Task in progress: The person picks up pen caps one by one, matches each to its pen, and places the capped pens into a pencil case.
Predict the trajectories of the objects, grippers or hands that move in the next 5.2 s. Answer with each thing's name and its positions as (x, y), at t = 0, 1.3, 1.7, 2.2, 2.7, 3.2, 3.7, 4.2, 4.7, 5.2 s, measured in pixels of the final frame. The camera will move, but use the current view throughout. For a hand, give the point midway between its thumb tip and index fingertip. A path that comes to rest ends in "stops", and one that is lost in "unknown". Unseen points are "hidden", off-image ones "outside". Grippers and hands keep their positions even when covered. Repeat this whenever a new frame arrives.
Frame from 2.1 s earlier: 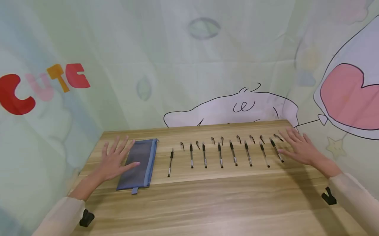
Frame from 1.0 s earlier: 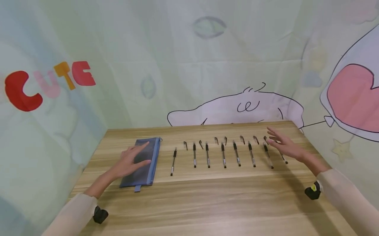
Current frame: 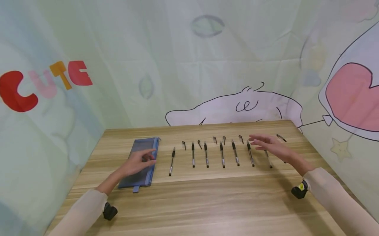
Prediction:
left hand: (150, 155) (169, 156) (168, 156) (166, 154) (167, 155) (167, 157) stops
right hand: (244, 138) (238, 141) (235, 142) (225, 139) (212, 138) (200, 137) (190, 137) (181, 138) (177, 143) (177, 147)

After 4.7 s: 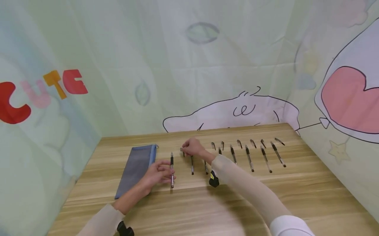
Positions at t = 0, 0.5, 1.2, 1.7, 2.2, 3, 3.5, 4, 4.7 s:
black gel pen: (172, 170) (172, 170) (177, 168) (182, 167) (189, 163) (192, 160) (192, 159) (190, 159) (187, 158)
pen cap with black clip: (182, 151) (182, 150) (186, 145) (192, 142) (196, 138) (191, 140) (191, 142) (191, 145) (187, 142)
left hand: (166, 166) (166, 167) (171, 164) (176, 163) (183, 160) (185, 156) (185, 155) (185, 156) (181, 155)
right hand: (175, 149) (175, 153) (177, 146) (184, 143) (188, 138) (184, 140) stops

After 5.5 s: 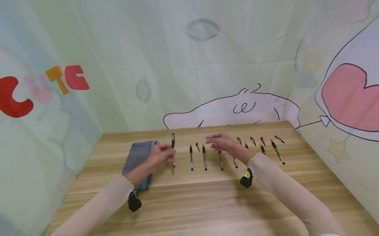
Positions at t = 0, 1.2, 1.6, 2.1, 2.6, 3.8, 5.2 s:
black gel pen: (174, 151) (170, 159) stops
black gel pen: (191, 158) (191, 158) (191, 158) (191, 158) (191, 158) (184, 158) (184, 156)
pen cap with black clip: (173, 137) (172, 146) stops
left hand: (167, 148) (165, 155) (166, 151) (178, 152) (185, 154) (178, 155) (178, 154)
right hand: (200, 139) (203, 142) (204, 142) (205, 142) (205, 143) (203, 142) (190, 144)

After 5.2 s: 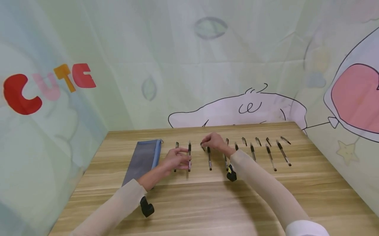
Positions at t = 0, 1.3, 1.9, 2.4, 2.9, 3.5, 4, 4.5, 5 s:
black gel pen: (189, 156) (191, 159) (195, 159) (198, 158) (200, 158) (200, 157) (200, 157) (198, 156) (199, 153)
pen cap with black clip: (203, 146) (197, 141) (203, 135) (205, 135) (203, 136) (201, 140) (201, 141) (200, 140) (201, 137)
left hand: (183, 153) (185, 156) (189, 156) (192, 155) (194, 155) (194, 155) (194, 157) (192, 155) (193, 152)
right hand: (195, 143) (190, 139) (195, 134) (195, 135) (192, 135) (192, 139) (192, 139) (191, 139) (192, 135)

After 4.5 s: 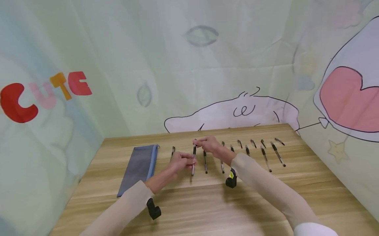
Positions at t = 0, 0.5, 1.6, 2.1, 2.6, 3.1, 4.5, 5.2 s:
black gel pen: (194, 159) (195, 156) (181, 153) (182, 159) stops
pen cap with black clip: (195, 144) (196, 140) (181, 139) (182, 147) stops
left hand: (188, 158) (189, 155) (176, 154) (177, 158) (177, 159) (180, 157) (198, 159) (194, 157)
right hand: (187, 142) (188, 138) (202, 144) (205, 146) (207, 146) (209, 146) (215, 147) (215, 146)

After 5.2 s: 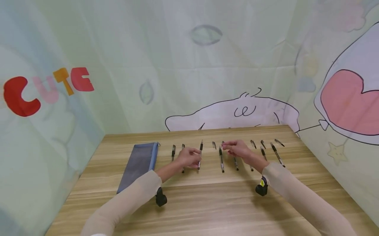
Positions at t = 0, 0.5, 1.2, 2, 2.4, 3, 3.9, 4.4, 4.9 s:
pen cap with black clip: (214, 145) (214, 145) (214, 143) (210, 144) (210, 141) (208, 139) (206, 143) stops
left hand: (194, 156) (191, 156) (194, 158) (196, 156) (198, 157) (200, 160) (200, 160) (199, 160) (202, 158)
right hand: (215, 145) (209, 143) (206, 145) (202, 145) (202, 141) (200, 139) (198, 144) (196, 146) (198, 142)

